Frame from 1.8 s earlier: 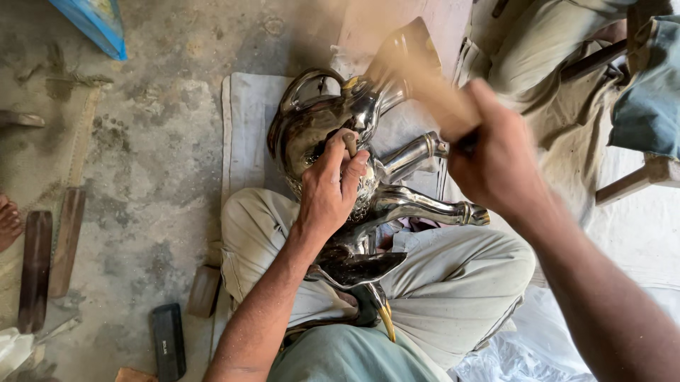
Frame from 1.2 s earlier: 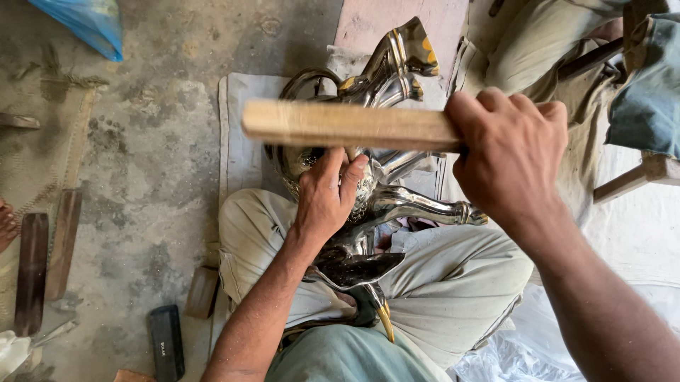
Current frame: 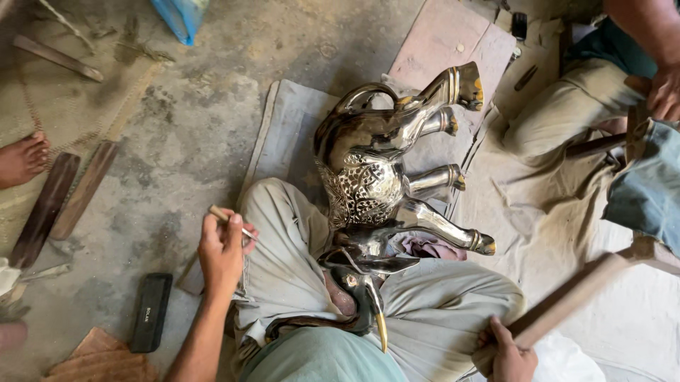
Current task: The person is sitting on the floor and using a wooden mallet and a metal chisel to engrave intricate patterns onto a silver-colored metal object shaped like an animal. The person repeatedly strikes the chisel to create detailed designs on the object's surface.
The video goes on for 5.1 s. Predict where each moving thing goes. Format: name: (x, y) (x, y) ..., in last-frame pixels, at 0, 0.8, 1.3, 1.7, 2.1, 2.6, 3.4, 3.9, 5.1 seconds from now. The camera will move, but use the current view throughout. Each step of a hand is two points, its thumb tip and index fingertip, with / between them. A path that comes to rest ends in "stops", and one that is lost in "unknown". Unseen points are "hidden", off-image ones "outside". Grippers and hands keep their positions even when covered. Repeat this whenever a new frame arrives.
wooden mallet stick: (552, 310) (569, 302) (580, 278) (565, 162) (497, 128) (470, 173) (472, 185) (491, 151) (472, 164)
small metal chisel: (232, 222) (274, 220) (385, 157) (432, 154) (428, 162) (426, 169) (421, 173) (419, 169) (414, 177)
left hand: (238, 216)/(237, 214) (287, 223)/(278, 208) (398, 168)/(388, 148) (439, 168)/(441, 144) (434, 175)/(429, 156) (435, 176)/(433, 155) (427, 183)/(423, 166) (423, 183)/(424, 160) (417, 189)/(417, 173)
right hand: (494, 314)/(496, 318) (507, 312)/(507, 317) (522, 296)/(520, 308) (520, 228)/(553, 220) (506, 203)/(530, 175) (514, 223)/(525, 193) (515, 239)/(523, 210) (510, 230)/(532, 205) (498, 241)/(519, 217)

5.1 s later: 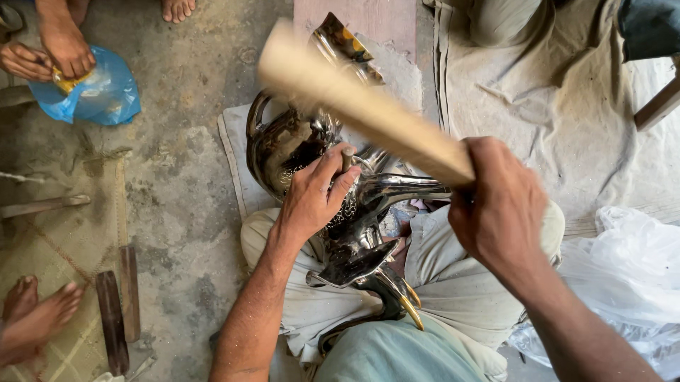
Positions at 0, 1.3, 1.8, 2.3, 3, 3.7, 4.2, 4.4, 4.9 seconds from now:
wooden mallet stick: (388, 122) (387, 90) (429, 52) (450, 33) (373, 101) (433, 86) (441, 88) (426, 103) (442, 86)
small metal chisel: (347, 160) (341, 140) (342, 134) (337, 131) (330, 134) (346, 143) (360, 146) stops
left hand: (356, 171)/(349, 153) (353, 151)/(341, 131) (353, 147)/(340, 124) (349, 144)/(337, 123) (340, 140)/(326, 126) (360, 156)/(350, 137) (368, 160)/(361, 135) stops
right hand: (457, 189)/(462, 156) (453, 119)/(451, 97) (466, 115)/(454, 88) (472, 109)/(458, 77) (429, 113)/(444, 80) (436, 171)/(468, 136) (479, 161)/(478, 134) (473, 159)/(474, 132) (470, 160)/(472, 137)

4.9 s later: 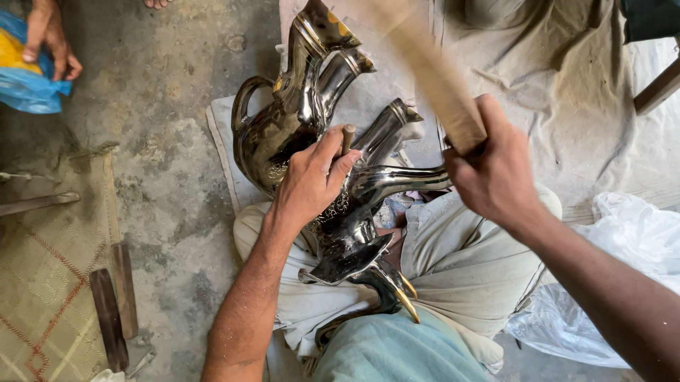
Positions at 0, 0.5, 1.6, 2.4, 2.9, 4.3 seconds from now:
wooden mallet stick: (433, 74) (455, 74) (428, 124) (370, 177) (371, 171) (353, 139)
small metal chisel: (347, 140) (342, 140) (326, 167) (324, 187) (325, 185) (325, 176)
left hand: (356, 152)/(348, 127) (352, 155)/(344, 133) (341, 171)/(328, 166) (342, 179)/(331, 167) stops
right hand: (463, 151)/(465, 127) (451, 148)/(450, 124) (436, 208)/(471, 194) (445, 210)/(433, 175) (445, 226)/(449, 193) (423, 196)/(445, 189)

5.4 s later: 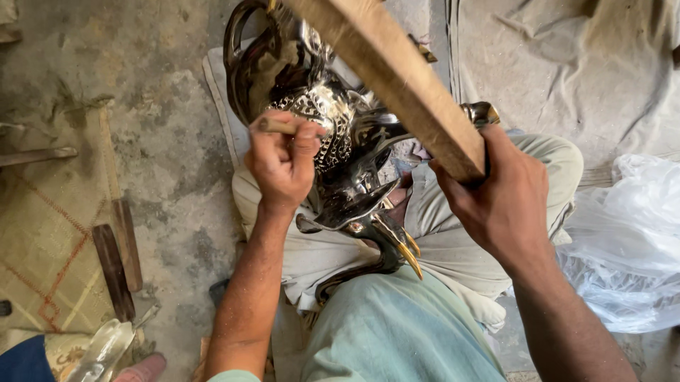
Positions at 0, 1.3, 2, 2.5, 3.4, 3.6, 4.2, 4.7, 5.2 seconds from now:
wooden mallet stick: (404, 80) (460, 140) (450, 141) (443, 127) (453, 150) (452, 152) (449, 147) (453, 149) (576, 198)
small metal chisel: (287, 127) hidden hidden (323, 138) hidden hidden hidden hidden (226, 161)
left hand: (304, 127)/(297, 124) (345, 143)/(334, 125) (338, 146)/(329, 127) (338, 145)/(329, 127) (336, 150)/(331, 130) (342, 151)/(331, 139) (341, 153)/(339, 133) (334, 150)/(335, 136) (237, 157)/(228, 149)
right hand: (439, 167)/(474, 150) (492, 134)/(490, 119) (472, 142)/(470, 130) (474, 139)/(472, 125) (473, 144)/(467, 129) (475, 154)/(469, 126) (485, 148)/(479, 132) (501, 147)/(488, 135) (531, 212)/(541, 215)

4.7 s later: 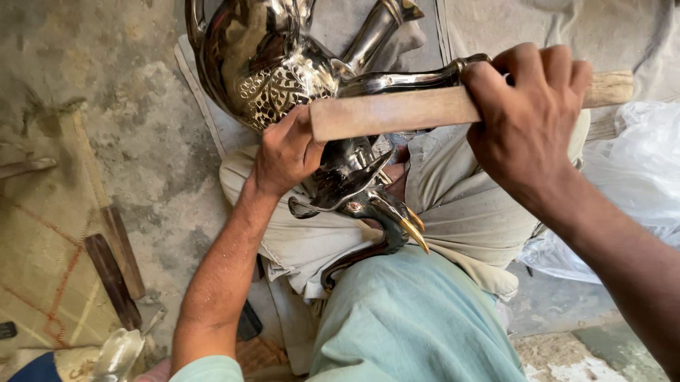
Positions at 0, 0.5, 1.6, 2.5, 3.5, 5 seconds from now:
wooden mallet stick: (452, 105) (584, 147) (382, 76) (347, 92) (379, 73) (346, 110)
small metal chisel: hidden (211, 143) (311, 111) hidden (313, 123) hidden
left hand: (325, 121)/(325, 105) (222, 137)/(211, 130) (327, 117)/(319, 101) (330, 120)/(319, 106) (330, 125)/(319, 106) (313, 127)/(313, 108)
right hand: (503, 97)/(489, 83) (538, 167)/(549, 169) (431, 150)/(469, 120) (435, 146)/(455, 130) (437, 124)/(467, 97) (444, 111)/(449, 102)

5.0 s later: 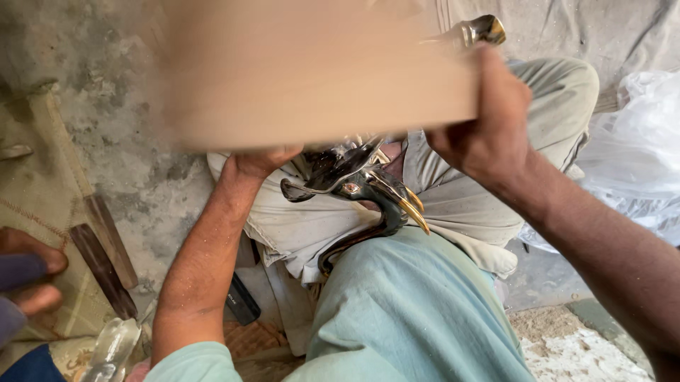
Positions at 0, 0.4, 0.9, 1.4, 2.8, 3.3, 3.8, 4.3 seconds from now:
wooden mallet stick: (340, 80) (303, 110) (315, 86) (300, 118) (568, 31) (570, 78) (572, 67) outside
small metal chisel: hidden hidden hidden hidden (145, 150) (218, 160) (194, 138) (181, 72)
left hand: (305, 100)/(304, 79) (326, 104)/(320, 76) (330, 103)/(319, 78) (324, 109)/(318, 80) (160, 140)/(134, 127) (233, 154)/(214, 145) (225, 135)/(192, 124) (206, 67)/(158, 43)
right hand: (446, 78)/(452, 67) (430, 86)/(451, 71) (439, 89)/(457, 70) (425, 95)/(444, 65) (507, 99)/(539, 93) (519, 127)/(524, 132) (515, 119)/(517, 122) (506, 98)/(527, 95)

